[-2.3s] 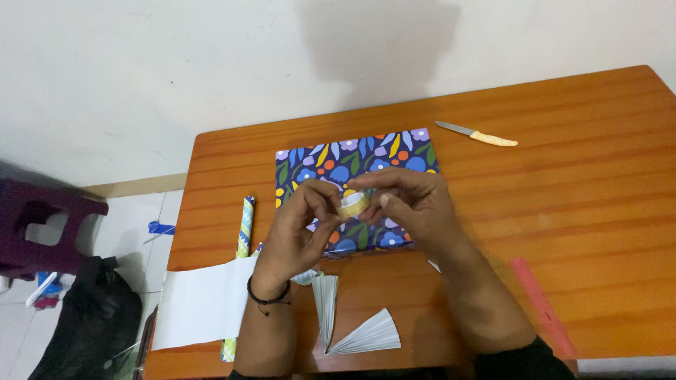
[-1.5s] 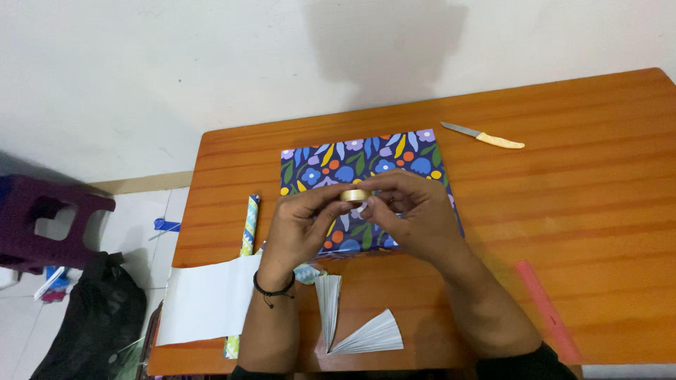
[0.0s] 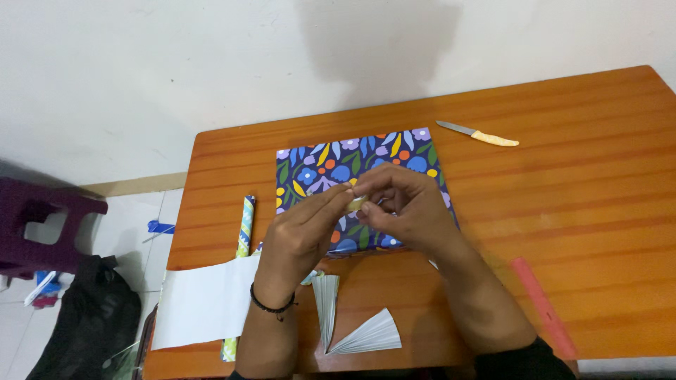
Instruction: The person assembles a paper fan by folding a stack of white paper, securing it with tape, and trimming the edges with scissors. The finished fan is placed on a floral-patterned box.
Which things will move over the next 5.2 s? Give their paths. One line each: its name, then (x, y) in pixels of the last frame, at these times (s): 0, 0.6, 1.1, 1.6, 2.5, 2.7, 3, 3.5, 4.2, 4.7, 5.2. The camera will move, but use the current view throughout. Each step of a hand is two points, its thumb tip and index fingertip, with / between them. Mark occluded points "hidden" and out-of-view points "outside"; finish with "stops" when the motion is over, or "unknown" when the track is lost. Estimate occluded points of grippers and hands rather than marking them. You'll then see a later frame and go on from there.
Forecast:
left hand: (335, 211)/(349, 190) (343, 208)/(357, 190) (345, 208)/(356, 190) (340, 197)/(346, 179) (337, 214)/(356, 189) (346, 212)/(354, 189) (346, 207)/(350, 184) (341, 213)/(357, 190) stops
right hand: (364, 211)/(360, 197) (372, 206)/(369, 195) (374, 201)/(372, 197) (365, 202)/(359, 181) (368, 203)/(367, 201) (378, 203)/(368, 194) (376, 210)/(371, 192) (374, 205)/(372, 198) (372, 204)/(370, 204) (362, 209)/(355, 197) (369, 202)/(362, 197)

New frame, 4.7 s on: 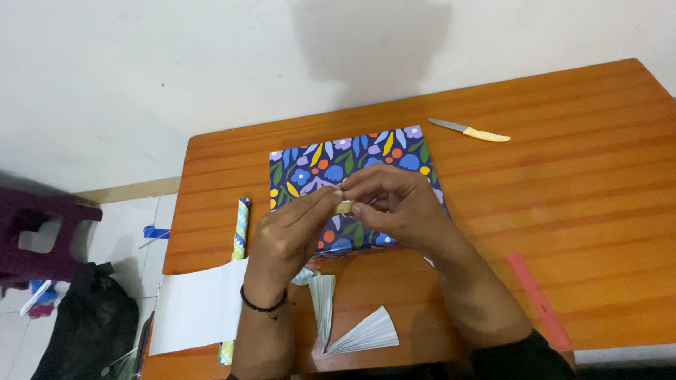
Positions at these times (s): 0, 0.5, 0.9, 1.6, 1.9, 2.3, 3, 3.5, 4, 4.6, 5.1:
small roll of clear yellowish tape: (344, 207) (351, 206) (346, 209) (338, 204) (343, 208) (345, 218) (342, 220) (282, 314) outside outside outside
left hand: (331, 214)/(337, 192) (329, 213)/(342, 191) (333, 213)/(339, 192) (330, 206)/(333, 187) (332, 206)/(339, 188) (333, 213)/(345, 195) (332, 215)/(343, 197) (289, 327)/(281, 306) outside outside outside
right hand: (356, 210)/(348, 198) (362, 203)/(355, 198) (360, 212)/(355, 202) (356, 230)/(356, 200) (347, 234)/(353, 198) (349, 243)/(348, 222) (344, 244)/(358, 225) (290, 312)/(274, 300) outside outside outside

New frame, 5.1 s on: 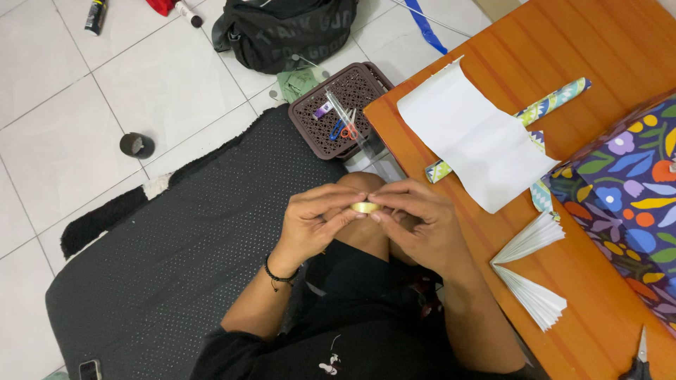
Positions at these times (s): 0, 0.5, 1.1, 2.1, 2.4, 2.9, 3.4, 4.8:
small roll of clear yellowish tape: (365, 207) (365, 207) (370, 205) (386, 207) (397, 222) (397, 225) (403, 228) (412, 237)
left hand: (359, 214)/(362, 196) (360, 212)/(359, 196) (366, 214)/(340, 165) (379, 214)/(371, 181) (390, 230)/(395, 213) (389, 230)/(396, 215) (399, 234)/(401, 218) (408, 245)/(411, 232)
right hand: (375, 218)/(372, 198) (376, 218)/(373, 196) (385, 214)/(381, 188) (396, 223)/(399, 202) (403, 237)/(407, 214) (411, 235)/(412, 215) (417, 237)/(423, 230) (422, 252)/(429, 220)

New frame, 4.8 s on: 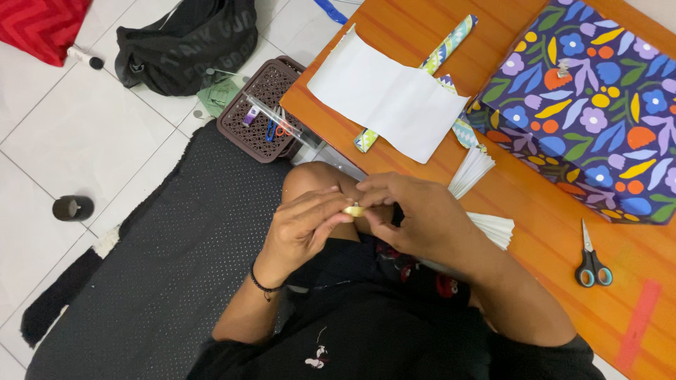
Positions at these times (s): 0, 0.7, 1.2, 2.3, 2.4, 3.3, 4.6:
small roll of clear yellowish tape: (354, 210) (361, 216) (364, 217) (364, 217) (366, 218) (358, 217) (377, 212)
left hand: (352, 219)/(351, 205) (356, 222)/(358, 211) (361, 221)/(362, 211) (361, 220)/(361, 213) (362, 224)/(362, 215) (344, 210)/(356, 199) (372, 221)/(367, 205)
right hand: (368, 221)/(365, 189) (376, 222)/(378, 194) (372, 223)/(390, 206) (373, 218)/(384, 204) (373, 216)/(386, 202) (377, 230)/(372, 194) (398, 207)/(395, 196)

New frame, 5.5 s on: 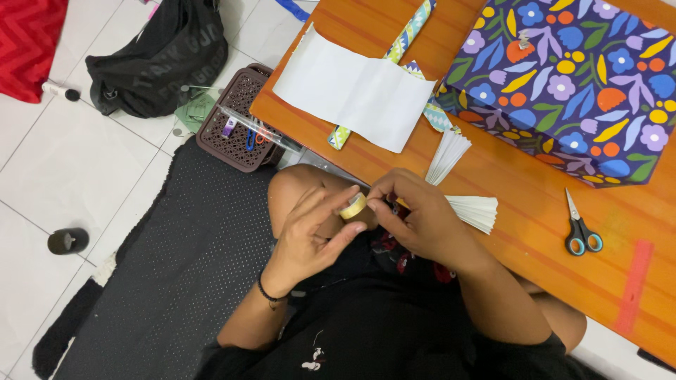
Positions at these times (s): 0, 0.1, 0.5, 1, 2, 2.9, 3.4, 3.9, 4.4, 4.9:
small roll of clear yellowish tape: (353, 206) (357, 207) (347, 211) (348, 208) (339, 225) (335, 221) (335, 220) (340, 215) stops
scissors with black and teal handles: (579, 227) (579, 227) (579, 227) (579, 227) (579, 227) (579, 227) (579, 227) (584, 224) (550, 230) (449, 186)
left hand: (361, 229)/(353, 186) (358, 224)/(360, 188) (361, 219)/(349, 196) (356, 210)/(356, 192) (355, 223)/(348, 225) (340, 221)/(334, 215) (344, 220)/(345, 211) (348, 220)/(349, 207) (350, 216)/(352, 204) (368, 185)/(373, 176)
right hand: (370, 206)/(376, 199) (373, 203)/(378, 199) (379, 196)/(383, 189) (364, 175)/(369, 171) (371, 174)/(377, 172) (584, 236)/(592, 227) (487, 237)/(494, 229) (581, 242)/(588, 237) (540, 250)/(541, 227) (442, 209)/(436, 170)

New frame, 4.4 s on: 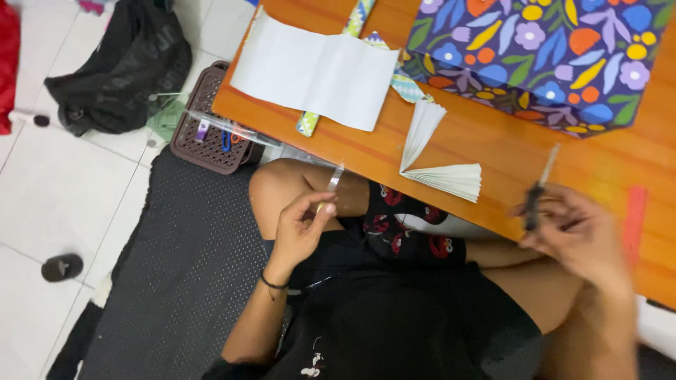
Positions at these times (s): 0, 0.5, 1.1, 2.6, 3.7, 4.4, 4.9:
small roll of clear yellowish tape: (321, 208) (322, 204) (322, 201) (320, 203) (314, 172) (316, 184) (302, 194)
scissors with black and teal handles: (537, 193) (420, 163) (355, 172) (364, 188) (353, 142) (326, 156) (330, 142)
left hand: (333, 207)/(334, 194) (346, 173)/(351, 163) (333, 202)/(336, 192) (330, 200)/(335, 194) (320, 174)/(324, 160) (327, 184)/(330, 174) (315, 185)/(311, 189)
right hand: (531, 214)/(529, 190) (423, 187)/(410, 148) (364, 180)/(357, 144) (376, 202)/(375, 201) (352, 171)/(350, 138) (344, 177)/(342, 148) (345, 165)/(341, 138)

